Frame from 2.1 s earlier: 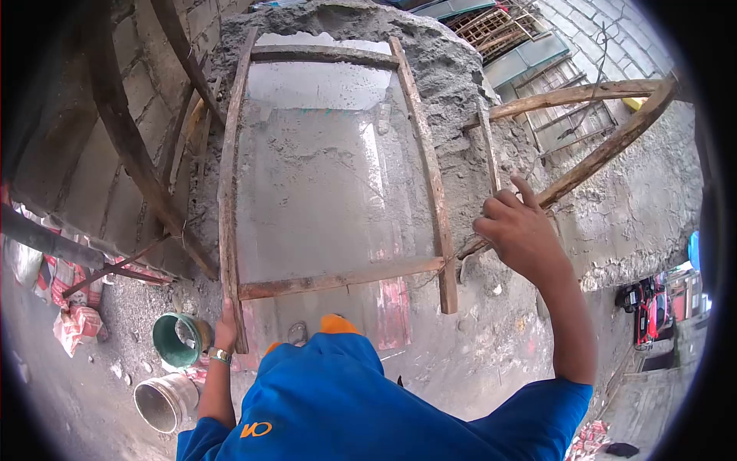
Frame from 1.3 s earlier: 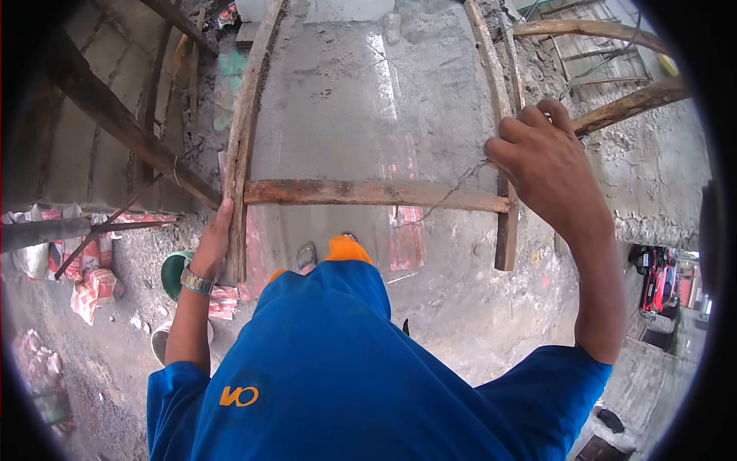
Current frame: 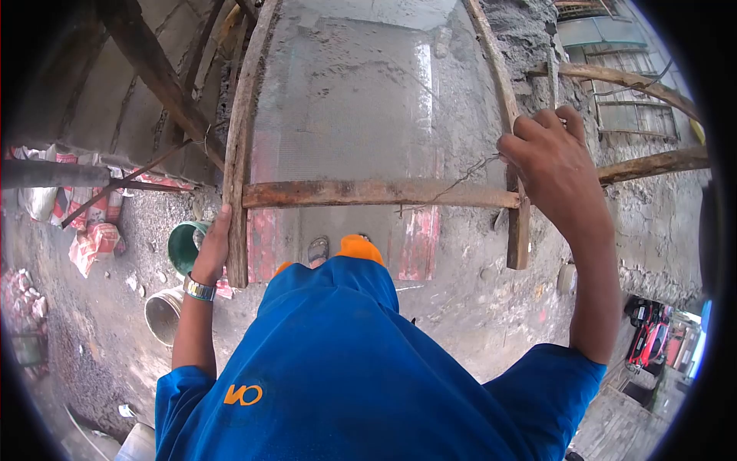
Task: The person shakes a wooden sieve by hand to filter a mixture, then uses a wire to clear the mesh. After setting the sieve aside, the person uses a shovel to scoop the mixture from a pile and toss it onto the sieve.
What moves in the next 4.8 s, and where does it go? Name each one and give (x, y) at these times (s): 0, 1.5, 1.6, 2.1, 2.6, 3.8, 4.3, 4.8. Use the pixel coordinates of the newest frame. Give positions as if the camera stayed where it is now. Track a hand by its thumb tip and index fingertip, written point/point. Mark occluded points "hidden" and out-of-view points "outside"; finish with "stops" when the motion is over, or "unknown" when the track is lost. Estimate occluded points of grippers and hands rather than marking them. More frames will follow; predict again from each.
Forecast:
wooden-framed mesh sieve: (372, 75) (525, 114) (525, 111) (516, 100) (487, 74) (470, 72) (476, 77) (477, 87)
thin metal wire: hidden (542, 53) (542, 53) (542, 53) (542, 53) (542, 53) (542, 53) (517, 50)
left hand: (225, 204)/(236, 213) (466, 229)/(467, 195) (464, 229)/(462, 196) (456, 225)/(454, 194) (446, 219)/(435, 194) (440, 230)/(423, 194) (469, 222)/(446, 185) (467, 221)/(448, 184)
right hand: (525, 152)/(518, 154) (435, 232)/(439, 222) (443, 230)/(440, 218) (456, 231)/(448, 211) (435, 234)/(422, 213) (547, 64)/(546, 56) (539, 45)/(529, 34) (527, 40)/(522, 38)

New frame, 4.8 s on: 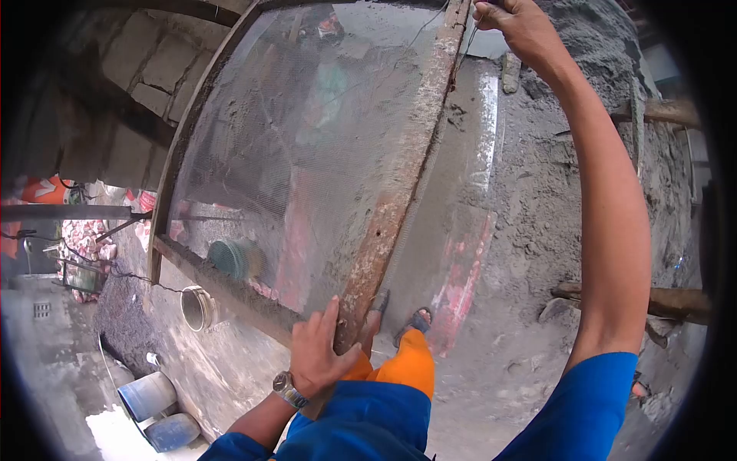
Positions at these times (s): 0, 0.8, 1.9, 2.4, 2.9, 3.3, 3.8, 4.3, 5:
wooden-framed mesh sieve: (299, 152) (319, 125) (276, 112) (337, 99) (346, 104) outside stops
thin metal wire: (470, 35) (438, 24) (559, 16) (511, 31) (471, 12) outside outside outside outside
left hand: (356, 348)/(331, 294) (345, 337)/(329, 282) (349, 345)/(331, 291) (351, 361)/(329, 304) (356, 371)/(333, 313) (386, 119)/(379, 81) outside outside unknown
right hand: (485, 7)/(482, 9) (463, 11)/(467, 7) (531, 87)/(525, 85) (506, 74)/(502, 73) (490, 73)/(491, 72) (484, 68)/(479, 58) (502, 57)/(505, 34) outside outside

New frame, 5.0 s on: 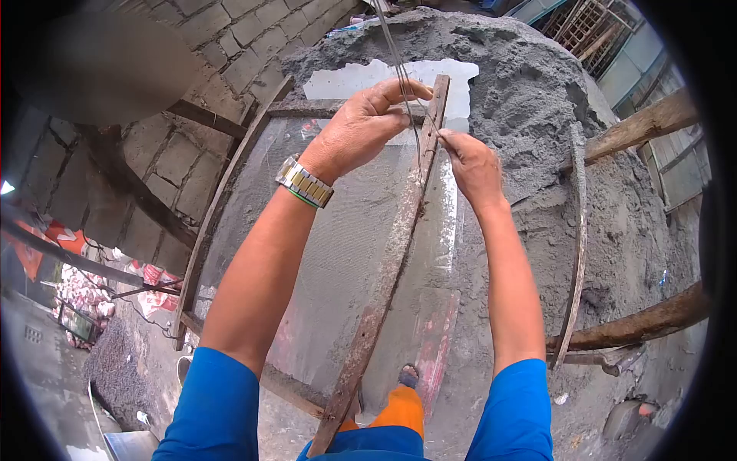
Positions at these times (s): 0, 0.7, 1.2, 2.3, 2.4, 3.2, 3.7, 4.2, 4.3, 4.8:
thin metal wire: (409, 104) (394, 111) (389, 115) (401, 139) (403, 140) (406, 153) (411, 151) (413, 158) (408, 160) (409, 163)
left hand: (410, 118)/(426, 100) (407, 137)/(400, 120) (396, 118)/(401, 115) (410, 165)/(407, 166) (412, 163)/(408, 164) (422, 183)/(425, 178) (419, 175)/(413, 174) (421, 171)/(416, 173) (421, 179)/(418, 178) (417, 184)/(418, 180)
right hand: (444, 139)/(443, 132) (416, 211)/(413, 194) (378, 134)/(373, 129) (416, 170)/(416, 155) (428, 174)/(435, 158) (435, 158)/(428, 162) (420, 202)/(428, 192) (424, 201)/(425, 203) (432, 193)/(434, 193) (437, 181)/(435, 183)

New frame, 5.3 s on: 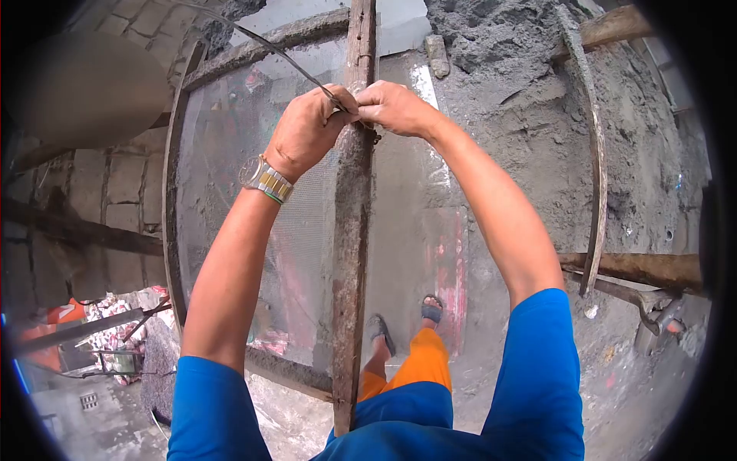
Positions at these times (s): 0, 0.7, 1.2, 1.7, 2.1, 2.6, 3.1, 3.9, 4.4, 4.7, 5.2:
thin metal wire: (322, 89) (331, 72) (328, 78) (327, 85) (310, 72) (296, 48) hidden hidden hidden hidden hidden
left hand: (348, 112)/(349, 109) (351, 93)/(347, 91) (354, 95)/(349, 94) (357, 106)/(353, 105) (347, 98)/(333, 60) (403, 401)/(406, 372) (385, 433)/(396, 425) outside outside (587, 454)/(606, 447) (664, 356)/(686, 342)
right hand: (361, 115)/(354, 113) (344, 116)/(350, 110) (380, 114)/(377, 107) (386, 111)/(387, 98) (443, 252)/(452, 233) (483, 355)/(486, 351) (473, 397)/(478, 390) outside outside outside/(544, 459) (587, 431)/(586, 425)

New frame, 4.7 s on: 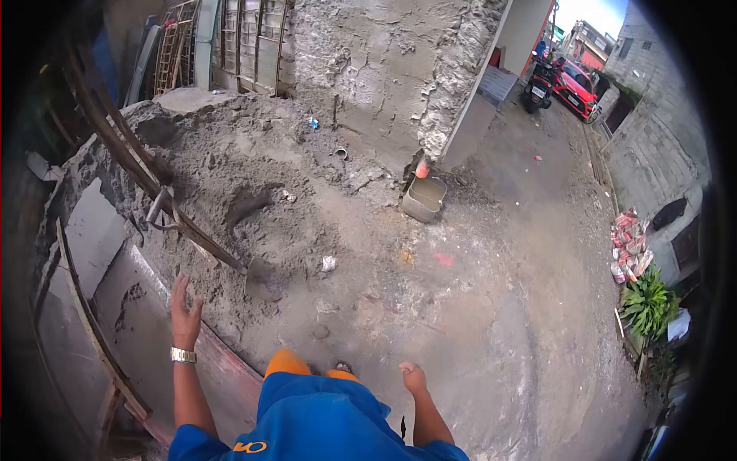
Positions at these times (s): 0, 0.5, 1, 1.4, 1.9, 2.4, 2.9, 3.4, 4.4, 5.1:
D-handle shovel: (210, 254) (210, 254) (202, 245) (216, 245) (251, 240) (296, 255) (279, 251) (301, 259) (339, 269) (288, 254)
left hand: (198, 299)/(186, 276) (172, 213)/(151, 195) (162, 216)/(152, 203) (176, 209)/(171, 201) (242, 197)/(228, 182) (274, 222)/(270, 232) (267, 218)/(275, 221) (284, 236)/(296, 241) (332, 233)/(334, 237) (270, 211)/(269, 213)
right hand: (401, 365)/(400, 364) (346, 304)/(354, 304) (287, 236)/(294, 226) (242, 204)/(237, 177) (247, 197)/(223, 171) (309, 181)/(291, 166) (287, 186)/(276, 175) (313, 199)/(306, 197) (399, 245)/(397, 255) (349, 234)/(349, 243)

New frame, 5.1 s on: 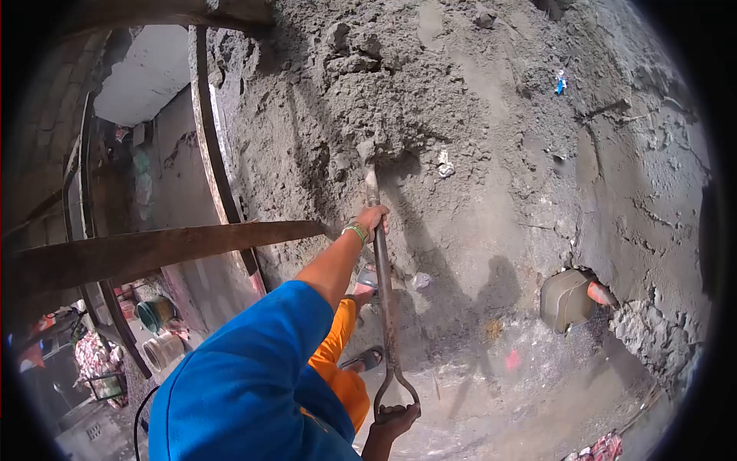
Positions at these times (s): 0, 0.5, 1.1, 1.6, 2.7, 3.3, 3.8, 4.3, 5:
D-handle shovel: (380, 248) (395, 352) (372, 410) (287, 404) (122, 366) (303, 419) (377, 341) (347, 214) (358, 316)
left hand: (389, 207)/(385, 210) (408, 317)/(404, 321) (385, 405)/(382, 407) (300, 395)/(297, 395) (101, 382)/(102, 374) outside (391, 346)/(387, 346) (354, 180)/(351, 188) (368, 293)/(365, 295)
right hand: (419, 404)/(413, 400) outside outside outside (278, 446)/(271, 440) outside outside (403, 364)/(391, 367) outside

